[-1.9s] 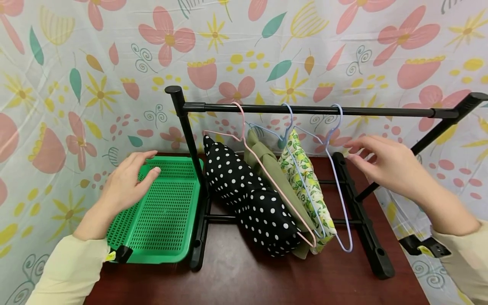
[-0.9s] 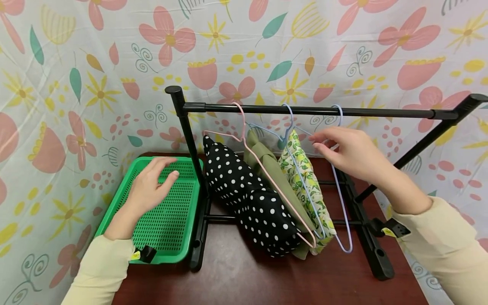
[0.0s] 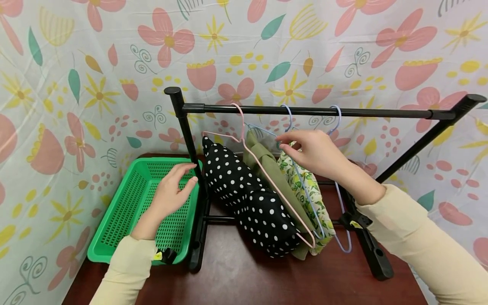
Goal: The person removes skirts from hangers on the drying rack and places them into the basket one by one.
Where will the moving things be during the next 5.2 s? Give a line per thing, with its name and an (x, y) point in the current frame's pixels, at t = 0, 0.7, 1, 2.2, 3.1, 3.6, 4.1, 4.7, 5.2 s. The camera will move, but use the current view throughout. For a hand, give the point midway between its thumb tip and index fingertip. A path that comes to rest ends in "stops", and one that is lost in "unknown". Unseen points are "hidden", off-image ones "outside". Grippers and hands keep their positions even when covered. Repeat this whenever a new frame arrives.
black polka-dot skirt: (247, 201) (247, 201) (247, 201) (247, 201) (247, 201) (247, 197) (247, 196) (247, 191) (248, 189)
pink clothes hanger: (245, 147) (245, 147) (245, 147) (245, 146) (245, 147) (245, 144) (248, 141) (250, 137) (252, 135)
left hand: (204, 172) (211, 175) (211, 176) (217, 183) (218, 185) (219, 184) (219, 183) (219, 184) (226, 188)
right hand: (285, 144) (261, 140) (254, 142) (245, 144) (245, 142) (247, 139) (248, 137) (250, 131) (252, 130)

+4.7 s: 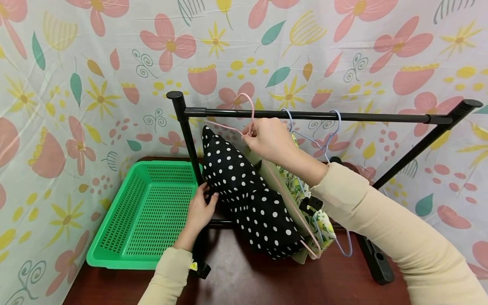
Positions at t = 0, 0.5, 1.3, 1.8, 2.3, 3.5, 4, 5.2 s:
black polka-dot skirt: (248, 195) (249, 193) (249, 193) (246, 192) (247, 191) (244, 193) (239, 193) (230, 194)
pink clothes hanger: (251, 141) (253, 139) (259, 138) (263, 138) (267, 140) (270, 142) stops
left hand: (220, 188) (226, 192) (232, 197) (223, 191) (222, 187) (214, 172) (207, 168) (190, 172)
right hand: (251, 135) (254, 134) (260, 133) (266, 135) (270, 136) (273, 139) stops

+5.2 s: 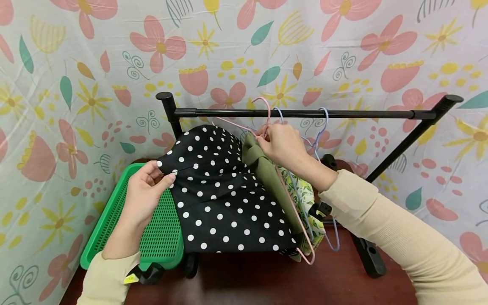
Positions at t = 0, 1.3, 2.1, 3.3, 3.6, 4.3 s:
black polka-dot skirt: (223, 193) (212, 189) (208, 187) (196, 184) (193, 183) (186, 174)
left hand: (182, 172) (154, 170) (140, 170) (117, 163) (113, 158) (107, 151)
right hand: (264, 136) (265, 140) (272, 147) stops

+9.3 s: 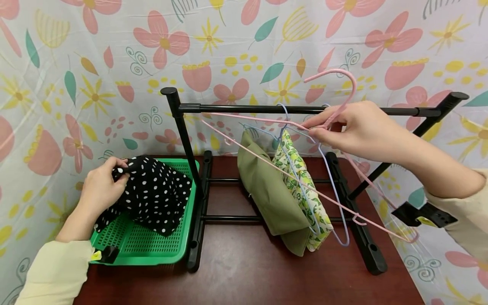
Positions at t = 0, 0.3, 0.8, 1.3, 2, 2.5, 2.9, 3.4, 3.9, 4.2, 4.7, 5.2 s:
black polka-dot skirt: (151, 194) (158, 198) (167, 198) (166, 195) (163, 199) (157, 199) stops
pink clothes hanger: (319, 132) (336, 133) (368, 137) (387, 138) (409, 142) (430, 151) (446, 162) (448, 176) (446, 188) (441, 193) (433, 202) (420, 213)
left hand: (136, 171) (150, 187) (167, 208) (173, 218) (178, 228) (183, 226) (186, 231) (186, 228) (182, 215) (180, 206) (181, 197) (192, 198)
right hand: (332, 141) (338, 139) (369, 137) (388, 135) (408, 135) (431, 139) (445, 150) (447, 167) (446, 178) (441, 184) (434, 195) (425, 206)

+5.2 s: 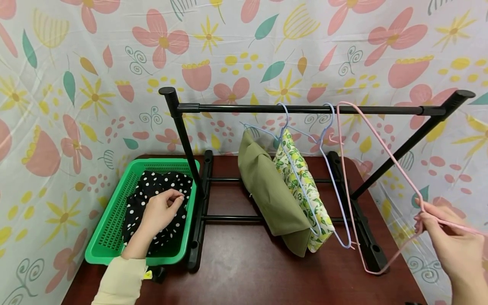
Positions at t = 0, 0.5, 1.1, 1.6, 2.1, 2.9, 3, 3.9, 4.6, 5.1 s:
pink clothes hanger: (424, 214) (416, 221) (401, 200) (389, 180) (379, 165) (369, 147) (368, 145) (351, 139) stops
left hand: (191, 198) (200, 199) (197, 201) (198, 201) (199, 202) (199, 204) (199, 205) (205, 206) (209, 205) (210, 205)
right hand: (429, 207) (422, 214) (405, 194) (392, 178) (382, 162) (372, 144) (371, 142) (357, 135) (351, 136) (352, 137)

